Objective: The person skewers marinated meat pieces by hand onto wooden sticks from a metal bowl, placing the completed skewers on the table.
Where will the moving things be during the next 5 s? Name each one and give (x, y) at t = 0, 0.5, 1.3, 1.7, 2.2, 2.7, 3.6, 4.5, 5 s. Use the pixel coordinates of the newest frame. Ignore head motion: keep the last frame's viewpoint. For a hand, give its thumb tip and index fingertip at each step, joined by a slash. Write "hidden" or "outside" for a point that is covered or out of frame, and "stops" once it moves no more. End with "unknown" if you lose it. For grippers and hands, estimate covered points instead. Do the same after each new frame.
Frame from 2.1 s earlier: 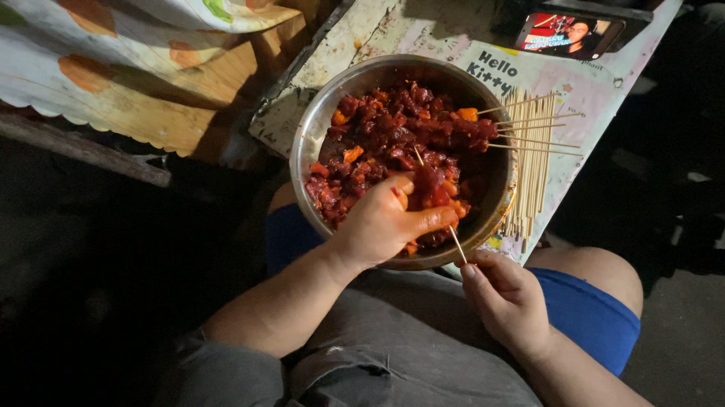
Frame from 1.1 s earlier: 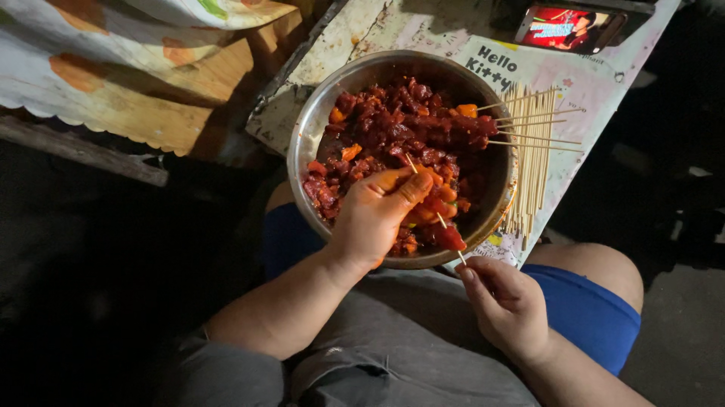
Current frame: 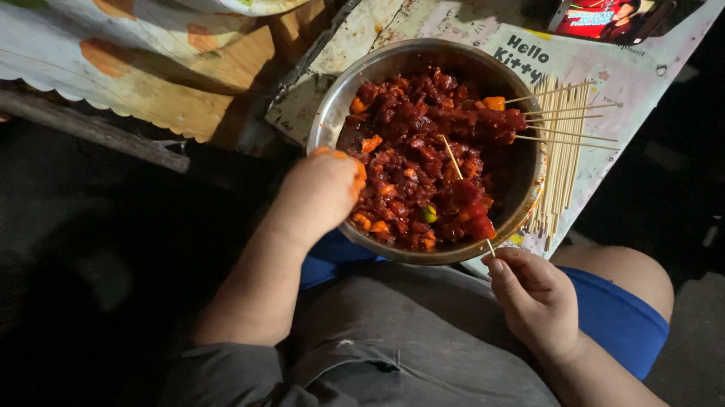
wooden skewer with meat: (469, 198) (468, 201) (451, 207) (446, 208) (440, 209) (444, 212) (446, 216) (451, 211) (450, 206)
red marinated meat piece: (480, 227) (480, 230) (466, 234) (464, 236) (461, 241) (464, 238) (466, 243) stops
dark red marinated meat piece: (468, 199) (468, 202) (451, 209) (447, 212) (444, 218) (447, 218) (450, 223) (453, 218) hidden
marinated meat strip: hidden hidden (408, 173) (402, 154) (400, 150) (410, 157) (425, 183) (432, 171) (439, 188)
left hand: (362, 180)/(354, 180) (372, 197)/(366, 183) (413, 170)/(423, 164) (385, 143)/(403, 138) (388, 139)/(409, 139) (394, 147)/(421, 149) (422, 175)/(441, 179) (431, 177)/(436, 161) (459, 208)/(470, 208)
right hand: (496, 267)/(488, 257) (497, 271)/(488, 262) (485, 271)/(477, 267) (484, 275)/(478, 266) (478, 279)/(474, 272) (480, 276)/(475, 269) stops

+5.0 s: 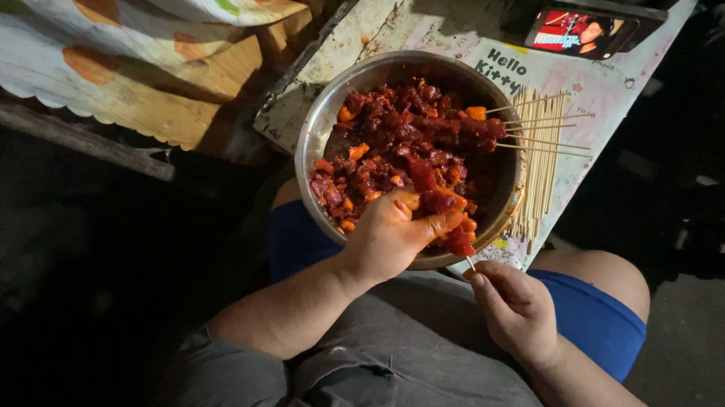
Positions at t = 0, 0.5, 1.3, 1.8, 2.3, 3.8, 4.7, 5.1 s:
wooden skewer with meat: (442, 211) (445, 211) (445, 211) (446, 210) (440, 215) (497, 175) (499, 152) hidden
red marinated meat piece: (461, 244) (462, 244) (465, 248) (465, 245) (459, 248) (507, 207) hidden hidden
marinated meat strip: (433, 194) (430, 187) (439, 195) (438, 191) (428, 190) (489, 145) hidden hidden
left hand: (452, 214)/(462, 214) (443, 209)/(466, 212) (461, 227)/(471, 226) (455, 215)/(473, 220) (441, 195)/(446, 186) (429, 199)/(423, 148) (422, 203)/(412, 171) (420, 203)/(412, 169)
right hand: (476, 280)/(469, 275) (481, 280)/(471, 274) (478, 282)/(470, 279) (481, 283)/(473, 278) (479, 284)/(471, 280) (528, 259)/(529, 236) (574, 181)/(584, 102) (544, 137)/(537, 119)

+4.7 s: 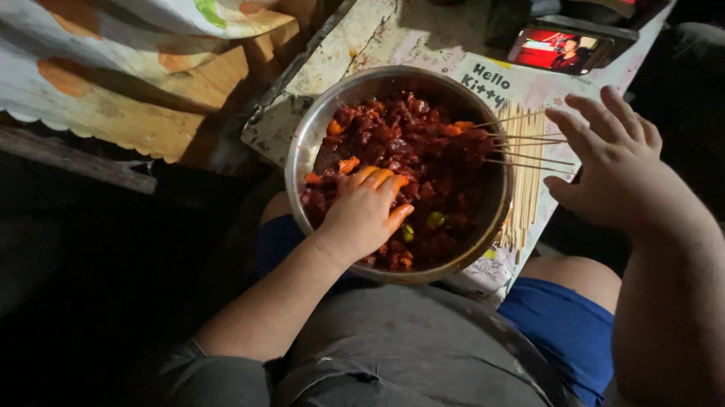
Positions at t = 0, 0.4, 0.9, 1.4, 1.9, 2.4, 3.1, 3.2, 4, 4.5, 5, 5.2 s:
bunch of meat skewers: (476, 140) (478, 140) (520, 150) (512, 184) (511, 177) (520, 173) (515, 172) (512, 173) (514, 163) (512, 158) (498, 156) (491, 128)
left hand: (410, 210)/(399, 179) (408, 210)/(399, 177) (398, 170)/(382, 152) (437, 114)/(407, 110) (440, 202)/(435, 159) (446, 146)/(465, 106) (421, 177)/(438, 145) (419, 210)/(428, 171) (449, 162)/(462, 139) (450, 157)/(453, 147) (422, 225)/(430, 183) (417, 231)/(424, 187)
right hand: (552, 184)/(557, 110) (523, 143)/(516, 126) (552, 189)/(560, 192) (526, 228)/(527, 235) (522, 226)/(524, 234) (526, 222)/(524, 230) (523, 227)/(523, 234) (521, 227)/(521, 233) (520, 218)/(517, 226) (519, 216)/(517, 223) (523, 206)/(528, 208) (535, 169)/(547, 183)

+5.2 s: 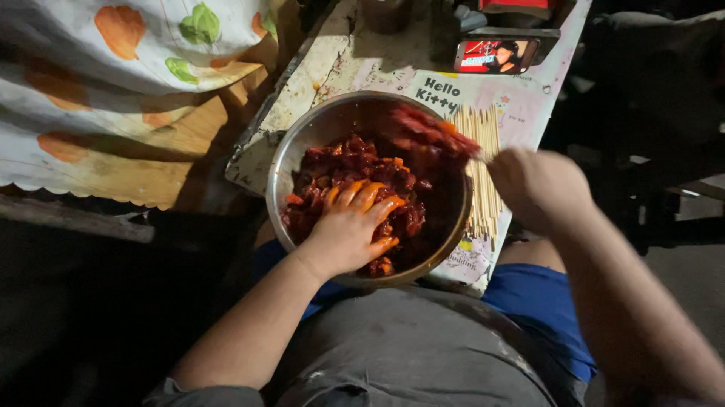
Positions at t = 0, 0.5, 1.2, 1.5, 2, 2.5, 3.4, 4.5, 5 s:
bunch of meat skewers: (442, 137) (413, 138) (420, 135) stops
thin wooden skewer: hidden hidden hidden hidden (493, 197) (614, 128) (427, 215) (438, 213) (438, 213)
left hand: (390, 242)/(391, 199) (393, 247)/(394, 201) (397, 244)/(397, 193) (400, 247)/(398, 193) (395, 250)/(395, 198) (385, 232)/(395, 201) (343, 252)/(334, 246) (368, 177)/(377, 176) (374, 193)/(382, 173)
right hand: (491, 169)/(506, 180) (465, 113)/(463, 115) (497, 174)/(505, 175) (475, 176)/(491, 190) (480, 183)/(487, 189) (583, 194)/(569, 194) (460, 268)/(449, 266) (466, 267)/(455, 265) (469, 269)/(456, 265)

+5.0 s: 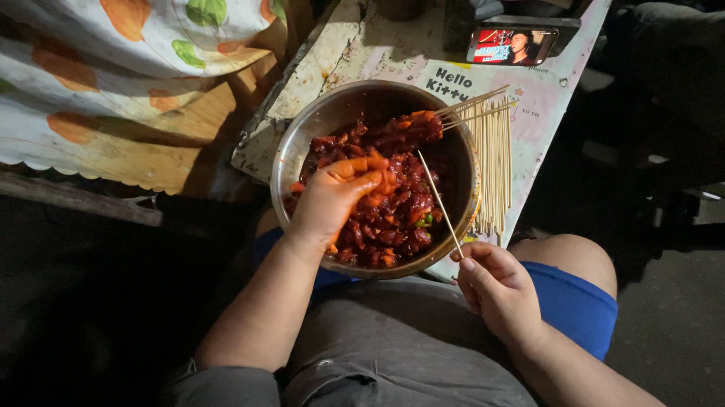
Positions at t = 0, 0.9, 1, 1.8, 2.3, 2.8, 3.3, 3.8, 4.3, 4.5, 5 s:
thin wooden skewer: (441, 205) (419, 217) stops
orange-red meat chunk: (382, 181) (378, 172) (377, 172) (384, 174) (387, 179) (390, 181) (393, 190) (395, 191) (395, 191) (390, 191) (386, 189)
left hand: (377, 181)/(385, 161) (370, 155)/(385, 151) (370, 154)/(384, 149) (376, 162)/(379, 154) (381, 167)/(389, 160) (377, 170)/(397, 170) (383, 175)/(401, 169) (387, 178)/(404, 174) (389, 182)/(407, 181) (379, 178)/(398, 173) (361, 172)/(394, 171)
right hand: (470, 261)/(457, 257) (449, 273)/(441, 269) (448, 275)/(440, 271) (449, 274)/(442, 266) (448, 276)/(441, 270) (452, 275)/(442, 273) (449, 282)/(440, 274) (450, 277)/(440, 272) (450, 264)/(438, 272) (448, 275)/(438, 265) (449, 271)/(440, 259)

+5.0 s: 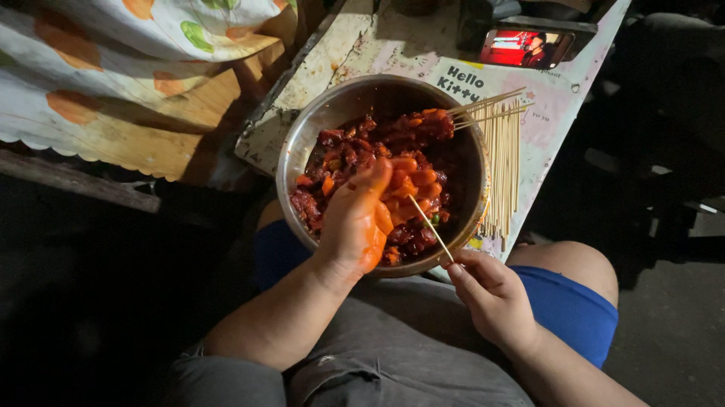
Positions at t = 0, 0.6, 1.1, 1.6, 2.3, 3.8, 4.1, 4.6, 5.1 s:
thin wooden skewer: (425, 218) (424, 218) (420, 205) (438, 194) (451, 194) (438, 205) (424, 213) stops
orange-red meat chunk: (403, 184) (411, 187) (420, 194) (442, 211) (457, 213) (444, 222) (434, 231) (431, 234) (432, 237)
left hand: (379, 166)/(411, 166) (400, 178)/(421, 176) (411, 184)/(433, 188) (398, 167)/(416, 161) (370, 164)/(370, 155) (381, 154)/(395, 148) (366, 143)/(380, 139) (375, 149)/(389, 141) (366, 146)/(388, 140)
right hand: (456, 270)/(447, 258) (452, 275)/(442, 267) (451, 272)/(442, 263) (463, 261)/(453, 251) (476, 265)/(462, 260) (468, 269)/(457, 266) (461, 276)/(451, 270) (455, 277)/(444, 275) (456, 280)/(447, 275)

